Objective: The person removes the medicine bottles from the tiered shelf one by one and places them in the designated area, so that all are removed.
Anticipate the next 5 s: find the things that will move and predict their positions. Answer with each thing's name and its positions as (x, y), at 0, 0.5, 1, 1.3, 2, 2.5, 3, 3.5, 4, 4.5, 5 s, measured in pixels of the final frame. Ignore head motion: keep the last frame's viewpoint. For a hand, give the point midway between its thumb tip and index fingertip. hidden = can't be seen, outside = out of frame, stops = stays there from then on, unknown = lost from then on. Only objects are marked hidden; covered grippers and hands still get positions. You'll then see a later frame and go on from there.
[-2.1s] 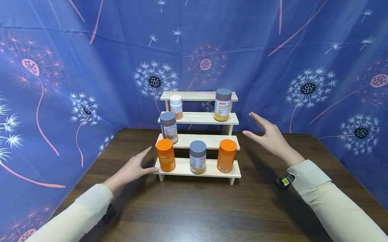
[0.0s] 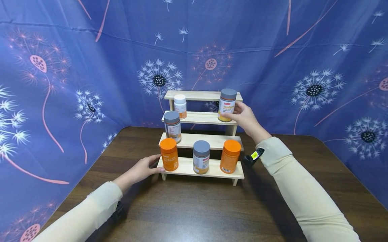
grey-lidded bottle with white and yellow label: (227, 106) (227, 105) (227, 106) (228, 106) (228, 106) (231, 105) (237, 106) (243, 105) (253, 105) (259, 108) (263, 114)
right hand: (229, 107) (230, 106) (230, 106) (230, 106) (231, 107) (234, 106) (239, 106) (245, 106) (254, 106) (261, 108) (265, 114)

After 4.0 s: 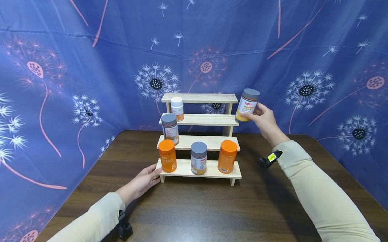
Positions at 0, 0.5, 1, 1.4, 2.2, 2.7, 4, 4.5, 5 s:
grey-lidded bottle with white and yellow label: (247, 106) (254, 109) (258, 114) (258, 121) (257, 132) (254, 135) (254, 140) stops
right hand: (249, 106) (256, 109) (260, 115) (261, 121) (261, 133) (258, 137) (258, 141) (261, 140) (267, 139)

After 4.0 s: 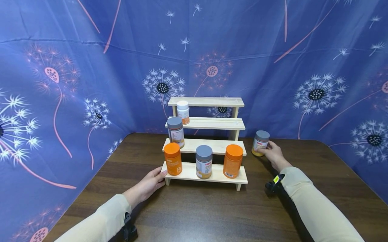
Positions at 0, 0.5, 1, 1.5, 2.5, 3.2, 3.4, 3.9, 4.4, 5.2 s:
right hand: (265, 145) (268, 144) (274, 143) (277, 141) (282, 128) (276, 121) (272, 120) (265, 117) (255, 115) (236, 112)

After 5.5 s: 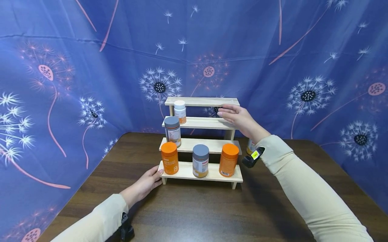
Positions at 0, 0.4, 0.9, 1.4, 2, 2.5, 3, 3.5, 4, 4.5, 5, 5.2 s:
small white bottle with orange label: (180, 112) (180, 112) (180, 112) (180, 112) (180, 112) (180, 112) (179, 113) (180, 112) (181, 111) (186, 110) (192, 109) (195, 109)
right hand: (224, 108) (216, 106) (208, 105) (197, 106) (189, 107) (182, 109) (181, 110) (183, 109) (183, 108) (188, 107) (195, 106) (198, 106)

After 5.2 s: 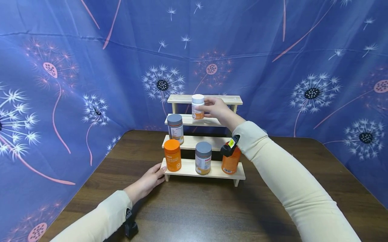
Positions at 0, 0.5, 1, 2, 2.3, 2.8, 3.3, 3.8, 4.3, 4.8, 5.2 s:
small white bottle with orange label: (198, 107) (207, 108) (213, 110) (232, 112) (238, 113) (244, 113) (253, 115) (261, 117) (272, 121) (280, 127) (278, 134)
right hand: (201, 104) (210, 105) (217, 107) (238, 107) (243, 108) (250, 109) (259, 111) (267, 113) (278, 117) (287, 124) (286, 132)

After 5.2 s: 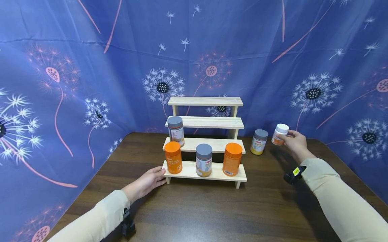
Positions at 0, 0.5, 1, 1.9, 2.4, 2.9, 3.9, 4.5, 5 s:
small white bottle with orange label: (279, 134) (277, 142) (276, 145) stops
right hand: (287, 132) (285, 140) (283, 144) (285, 145) (287, 141) (290, 136) (288, 122) (279, 118) (269, 109)

